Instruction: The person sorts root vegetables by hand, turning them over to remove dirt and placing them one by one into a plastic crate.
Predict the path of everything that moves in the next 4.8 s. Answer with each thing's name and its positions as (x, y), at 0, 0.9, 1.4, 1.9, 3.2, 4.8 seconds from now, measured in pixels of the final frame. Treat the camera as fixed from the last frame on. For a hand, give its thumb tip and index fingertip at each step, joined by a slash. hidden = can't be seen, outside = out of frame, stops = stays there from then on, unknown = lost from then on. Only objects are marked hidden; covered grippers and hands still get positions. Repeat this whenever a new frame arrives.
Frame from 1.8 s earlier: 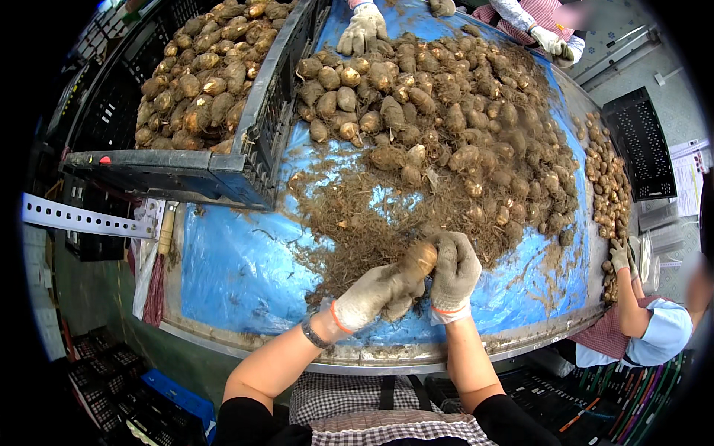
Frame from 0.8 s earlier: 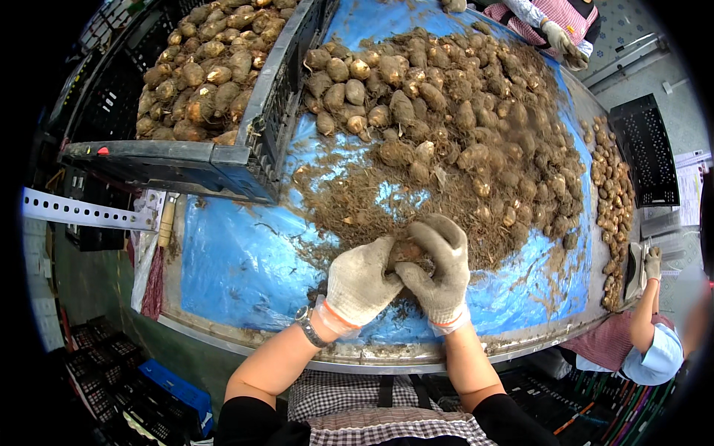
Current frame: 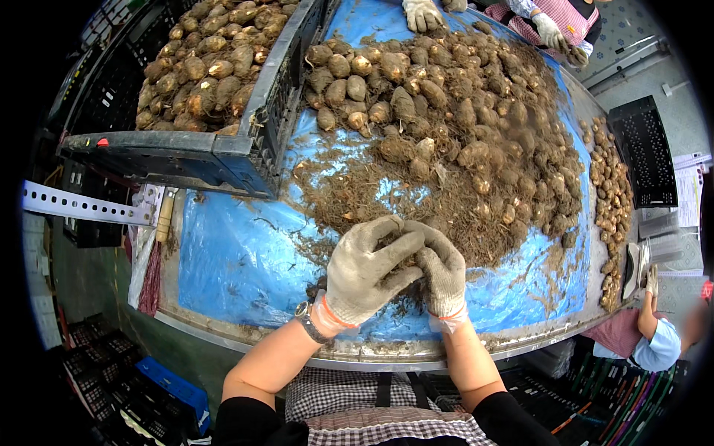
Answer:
left hand: (414, 269)/(415, 234) (410, 261)/(405, 227) (381, 240)/(382, 226) (375, 234)/(371, 222) (371, 230)/(373, 216) (371, 227)/(379, 226)
right hand: (418, 247)/(410, 225) (408, 262)/(435, 206) (400, 270)/(417, 214) (399, 270)/(420, 213) (402, 260)/(419, 211) (399, 265)/(426, 215)

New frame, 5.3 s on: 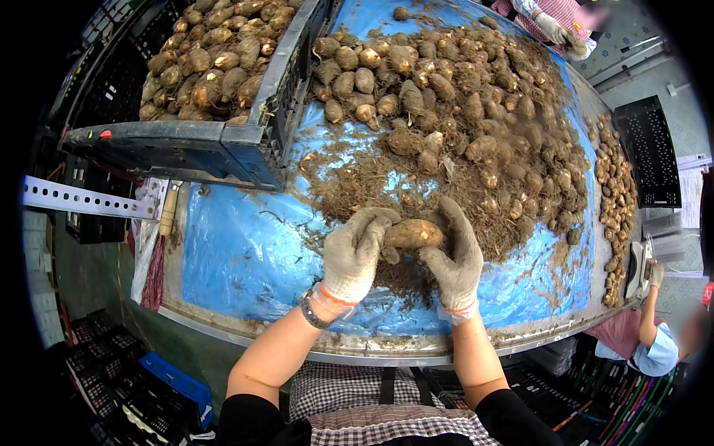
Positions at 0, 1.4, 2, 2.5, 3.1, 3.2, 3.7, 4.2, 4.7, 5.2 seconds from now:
plump brown taro root: hidden (436, 196) (444, 198) (410, 219) (412, 231) (413, 230) (407, 237) (404, 229) (408, 233) (420, 243)
left hand: (382, 219)/(392, 220) (407, 248)/(418, 235) (401, 234)/(394, 200) (413, 249)/(391, 197) (415, 262)/(401, 202) (419, 264)/(406, 204) (409, 257)/(415, 218) (390, 238)/(405, 213) (404, 250)/(409, 213) (417, 262)/(424, 223)
right hand: (420, 247)/(446, 202) (464, 230)/(459, 210) (448, 204)/(448, 179) (420, 232)/(419, 208) (427, 238)/(426, 229) (434, 238)/(431, 231) (421, 253)/(430, 227) (416, 253)/(430, 225) (447, 237)/(452, 213) (475, 225)/(469, 218)

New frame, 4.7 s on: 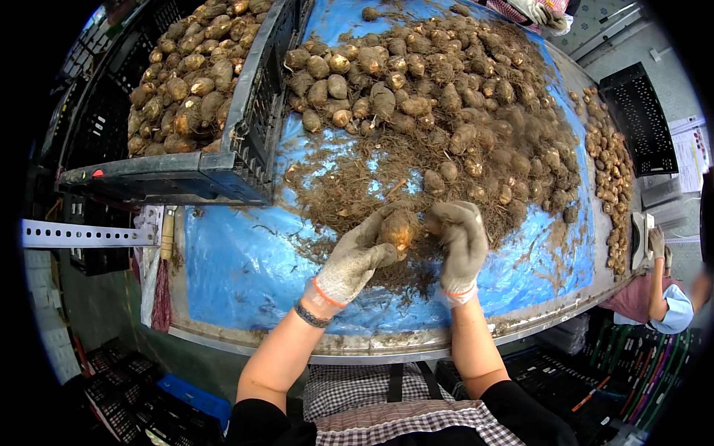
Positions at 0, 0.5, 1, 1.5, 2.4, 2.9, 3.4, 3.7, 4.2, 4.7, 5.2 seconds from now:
plump brown taro root: (397, 230) (409, 238) (403, 244) (404, 234) (393, 222) (384, 221) (399, 230) (401, 228) (395, 230) (401, 242) (395, 230)
small orange-tipped taro root: hidden hidden hidden hidden hidden hidden hidden hidden (444, 216) (427, 228) (431, 224)
left hand: (391, 248)/(396, 211) (404, 258)/(411, 218) (396, 258)/(415, 222) (393, 245)/(398, 211) (389, 235)/(388, 198) (380, 236)/(377, 202) (402, 257)/(376, 215) (401, 253)/(380, 214) (376, 236)/(387, 212) (401, 247)/(399, 221) (393, 241)/(392, 208)
right hand: (435, 230)/(438, 206) (462, 215)/(455, 209) (456, 215)/(452, 212) (427, 231)/(429, 220) (412, 242)/(418, 223) (411, 245)/(414, 240) (422, 237)/(419, 227) (427, 233)/(424, 228) (448, 220)/(448, 211) (422, 243)/(421, 230) (418, 240)/(425, 217)

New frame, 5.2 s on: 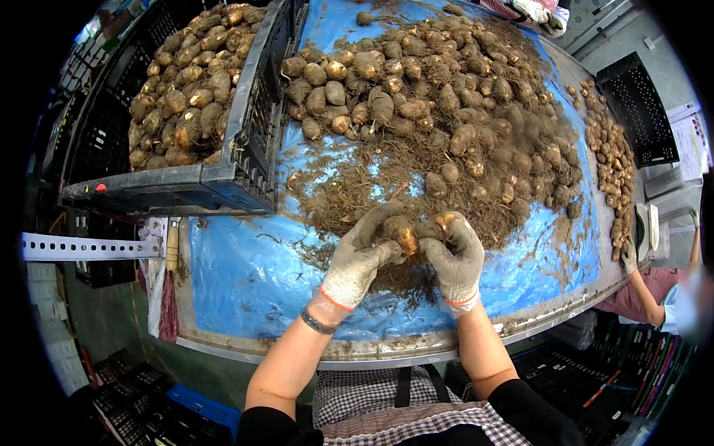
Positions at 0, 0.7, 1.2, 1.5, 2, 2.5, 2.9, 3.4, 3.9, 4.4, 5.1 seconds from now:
plump brown taro root: (399, 234) (401, 233) (401, 238) (407, 240) (406, 244) (403, 245) (401, 234) (400, 229) (412, 240) (412, 242) (412, 250)
small orange-tipped taro root: (435, 226) (428, 226) (427, 228) (450, 222) (429, 222) (421, 228) (446, 219) (450, 217) (454, 211) (445, 214) (452, 201)
left hand: (398, 245)/(396, 212) (410, 258)/(399, 208) (411, 260)/(402, 212) (417, 268)/(405, 213) (416, 273)/(407, 219) (414, 271)/(405, 218) (391, 249)/(394, 211) (380, 244)/(394, 211) (392, 247)/(408, 214) (396, 249)/(410, 216) (385, 243)/(410, 231)
right hand: (423, 243)/(429, 220) (419, 239)/(426, 226) (418, 242)/(423, 223) (445, 221)/(444, 211) (424, 235)/(428, 220) (416, 241)/(426, 230) (437, 229)/(448, 209) (444, 226)/(447, 214) (450, 220)/(450, 209) (441, 224)/(446, 211) (430, 234)/(437, 202)

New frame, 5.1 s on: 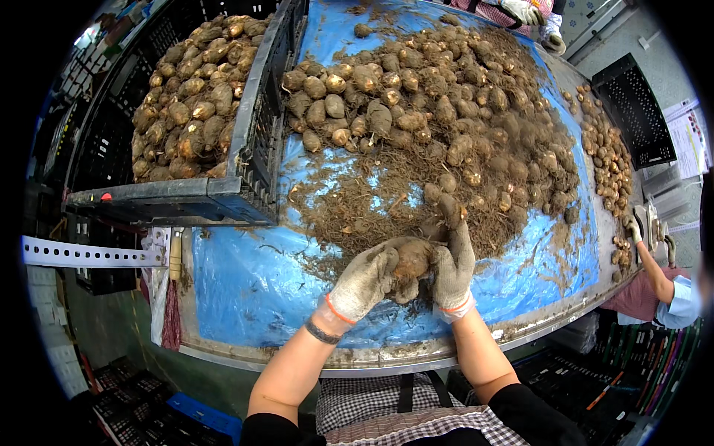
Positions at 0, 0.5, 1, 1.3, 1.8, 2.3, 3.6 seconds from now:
plump brown taro root: (411, 260) (411, 256) (398, 240) (398, 246) (408, 264) (414, 278) (409, 218)
small orange-tipped taro root: (448, 211) (433, 227) (426, 228) (422, 229) (415, 230) (432, 227) hidden
left hand: (384, 253)/(409, 241) (396, 253)/(409, 241) (385, 243)/(392, 223) (374, 239)/(397, 227) (404, 258)/(420, 248) (427, 294)/(415, 266) (387, 265)/(414, 281)
right hand: (428, 243)/(434, 212) (428, 234)/(433, 233) (438, 237)/(437, 235) (425, 239)/(428, 235) (422, 244)/(423, 229) (425, 237)/(429, 248) (410, 236)/(413, 197)

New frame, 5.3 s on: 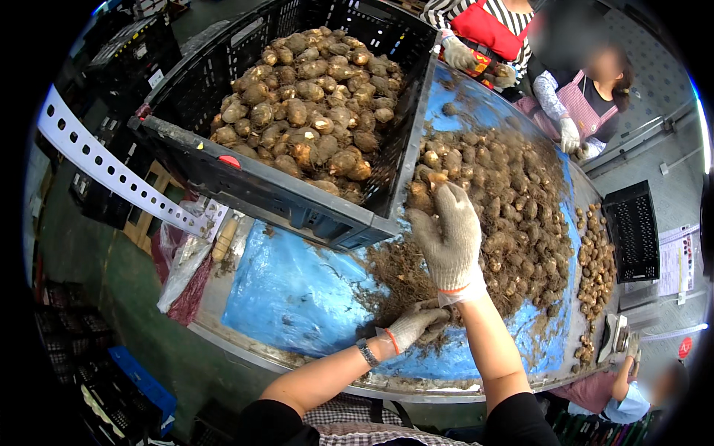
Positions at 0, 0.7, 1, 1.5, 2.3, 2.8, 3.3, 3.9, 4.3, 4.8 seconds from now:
plump brown taro root: (421, 198) (410, 231) (427, 248) (433, 236) (415, 196) (437, 232) (451, 255) (458, 299) stops
left hand: (447, 312)/(444, 322) (449, 323)/(443, 331) (450, 327)/(446, 331) (449, 327)/(450, 330) (453, 333)/(449, 341) (454, 341)/(453, 346) (450, 338)/(450, 344) (437, 332)/(441, 339) (435, 336)/(441, 342) (418, 316)/(425, 324)
right hand: (413, 215)/(432, 192) (411, 245)/(417, 209) (442, 260)/(434, 224) (449, 244)/(442, 213) (411, 203)/(429, 172) (456, 238)/(440, 212) (480, 265)/(455, 241) (516, 333)/(525, 328) unknown

